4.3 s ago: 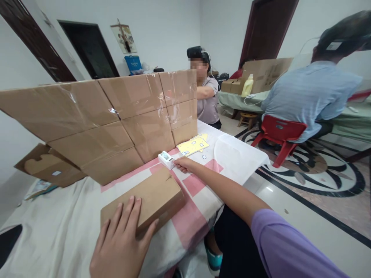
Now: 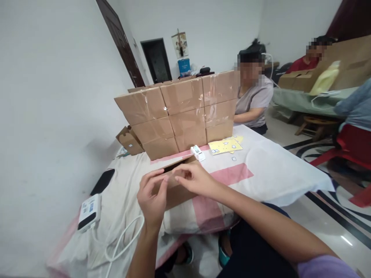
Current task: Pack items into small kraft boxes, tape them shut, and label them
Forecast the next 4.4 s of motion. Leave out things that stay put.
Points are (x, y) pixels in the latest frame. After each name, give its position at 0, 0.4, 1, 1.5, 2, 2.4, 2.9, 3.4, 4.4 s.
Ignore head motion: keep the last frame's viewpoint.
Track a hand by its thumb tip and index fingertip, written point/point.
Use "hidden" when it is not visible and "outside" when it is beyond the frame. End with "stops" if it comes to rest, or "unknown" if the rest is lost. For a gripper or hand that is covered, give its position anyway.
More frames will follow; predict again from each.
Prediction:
small kraft box: (177, 181) (177, 181) (177, 181) (177, 181) (175, 181) (174, 181) (174, 181) (169, 182) (165, 182)
strip of clear tape: (170, 176) (146, 172) (146, 177) hidden hidden hidden hidden hidden hidden
left hand: (164, 178)/(165, 179) (145, 173)/(146, 178) (158, 177)/(152, 174) (156, 171)/(154, 169) (159, 173)/(152, 170) (159, 173)/(152, 169) (159, 173)/(152, 169) (154, 175)/(148, 172) (152, 176)/(146, 173)
right hand: (176, 176)/(174, 171) (178, 184)/(173, 168) (179, 185)/(173, 169) (178, 185)/(174, 170) (201, 155)/(196, 152) (221, 152)/(218, 150) (223, 149)/(220, 150) (199, 163)/(197, 166) (196, 175)/(189, 172)

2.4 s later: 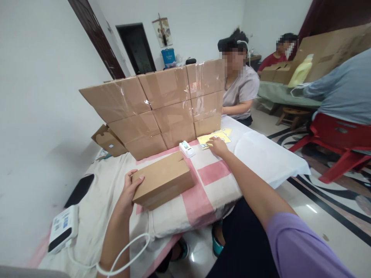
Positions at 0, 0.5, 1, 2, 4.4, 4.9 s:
small kraft box: (163, 181) (163, 180) (157, 182) (153, 183) (263, 140) (236, 121)
left hand: (144, 175)/(137, 171) (145, 175)/(137, 171) (139, 177)/(132, 174) (136, 179)/(131, 175) unknown
right hand: (210, 146)/(207, 144) (212, 142)/(209, 144) (188, 159)/(187, 163) (186, 172)/(178, 170) (266, 142)/(278, 139) (239, 125)/(246, 117)

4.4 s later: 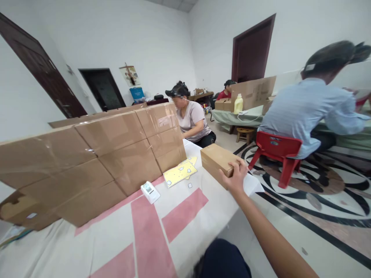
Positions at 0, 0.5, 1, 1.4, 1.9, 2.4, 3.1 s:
small kraft box: (223, 164) (200, 147) (205, 146) stops
small kraft box: (26, 210) (26, 210) (26, 210) (26, 210) (26, 210) (19, 200) outside
light blue snack packet: (15, 236) (15, 236) (15, 236) (15, 236) (15, 236) (1, 223) hidden
right hand: (221, 169)/(229, 165) (199, 153)/(204, 145) (195, 196)/(195, 199) (75, 238)/(75, 239) (38, 218)/(52, 197) (26, 221)/(32, 197) outside

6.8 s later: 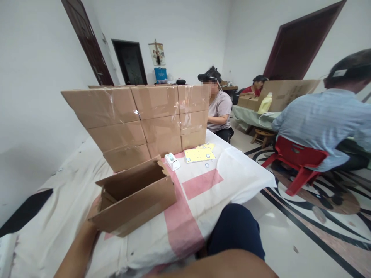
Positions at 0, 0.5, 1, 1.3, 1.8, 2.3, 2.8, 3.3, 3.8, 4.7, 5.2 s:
small kraft box: (136, 198) (141, 194) (140, 199) (144, 190) stops
light blue snack packet: hidden (104, 184) (109, 168) (142, 186) hidden hidden hidden hidden hidden hidden hidden

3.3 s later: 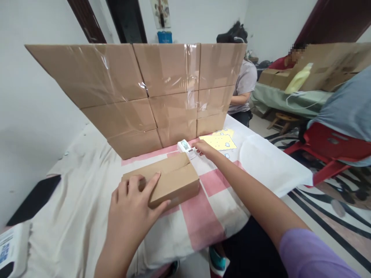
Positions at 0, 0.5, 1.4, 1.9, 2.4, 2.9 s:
right hand: (191, 147)/(193, 148) (186, 144)/(188, 146) (187, 143)/(189, 146) (190, 148)/(191, 150) (191, 153)/(191, 153) (193, 154)/(193, 156)

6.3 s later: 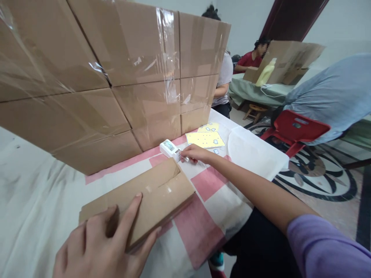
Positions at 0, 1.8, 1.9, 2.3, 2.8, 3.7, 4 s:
right hand: (179, 154)/(182, 160) (179, 154)/(179, 160) (179, 155)/(179, 160) (181, 155)/(181, 162) (179, 151)/(182, 161) (178, 158)/(184, 161) (187, 152)/(189, 153)

